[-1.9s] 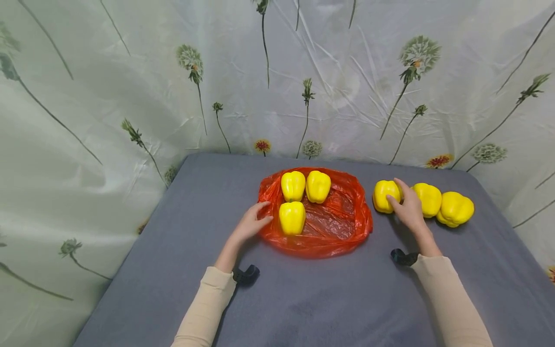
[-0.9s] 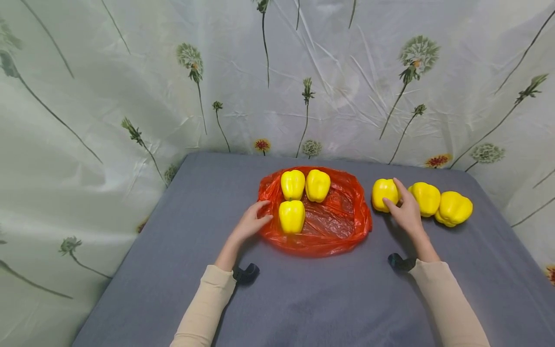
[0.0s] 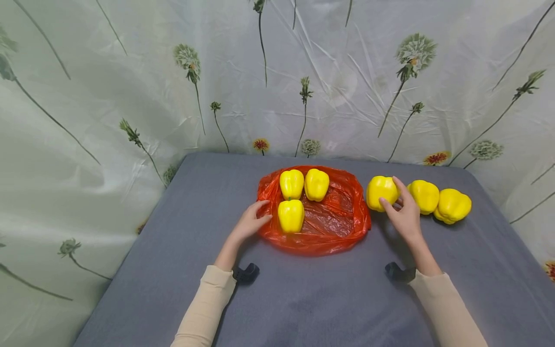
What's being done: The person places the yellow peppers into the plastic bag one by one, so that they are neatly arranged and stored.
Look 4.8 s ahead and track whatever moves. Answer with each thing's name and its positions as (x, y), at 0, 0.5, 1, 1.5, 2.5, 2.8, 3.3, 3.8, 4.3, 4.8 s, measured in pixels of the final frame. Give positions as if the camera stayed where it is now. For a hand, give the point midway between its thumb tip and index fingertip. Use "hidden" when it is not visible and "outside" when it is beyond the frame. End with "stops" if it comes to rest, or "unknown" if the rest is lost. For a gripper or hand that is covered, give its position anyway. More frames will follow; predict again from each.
yellow bell pepper: (382, 193) (371, 197) (362, 199) (355, 201) (333, 212) (326, 214) (317, 217) stops
right hand: (387, 189) (377, 193) (368, 194) (359, 197) (334, 207) (327, 209) (323, 214) (322, 214) (327, 214) (343, 208)

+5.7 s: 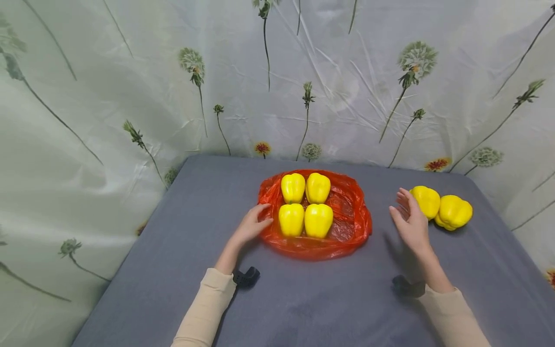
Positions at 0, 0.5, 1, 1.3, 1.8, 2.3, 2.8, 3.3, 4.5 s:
right hand: (394, 198) (435, 197) (467, 202) (480, 208) (485, 215) (475, 217) (467, 212) (460, 211) (463, 207)

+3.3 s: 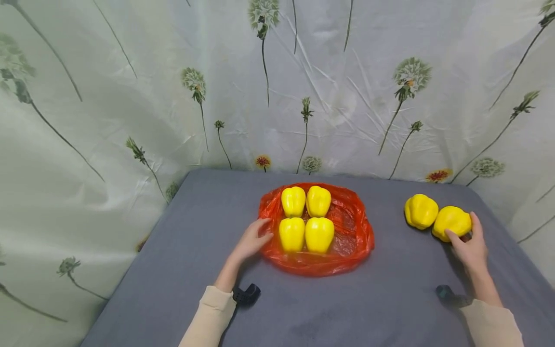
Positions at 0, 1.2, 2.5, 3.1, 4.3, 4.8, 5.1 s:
yellow bell pepper: (452, 224) (453, 218) (408, 215) (384, 211) (345, 210) stops
right hand: (463, 221) (466, 217) (419, 211) (393, 208) (350, 205) stops

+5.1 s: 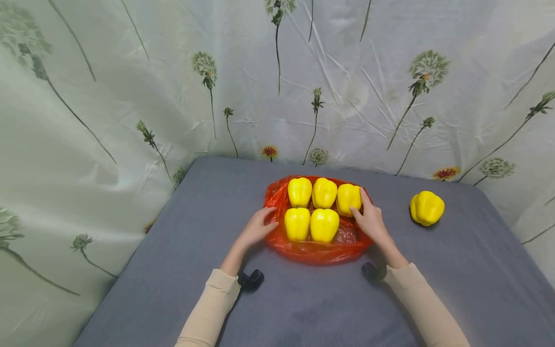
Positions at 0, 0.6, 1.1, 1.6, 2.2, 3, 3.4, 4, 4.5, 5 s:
yellow bell pepper: (427, 208) (427, 208) (427, 208) (427, 208) (427, 208) (427, 208) (425, 207) (419, 205) (414, 204) (401, 205)
right hand: (356, 198) (367, 198) (391, 195) (419, 191) (449, 197) (448, 204) (439, 202) (429, 200) (424, 200) (410, 201)

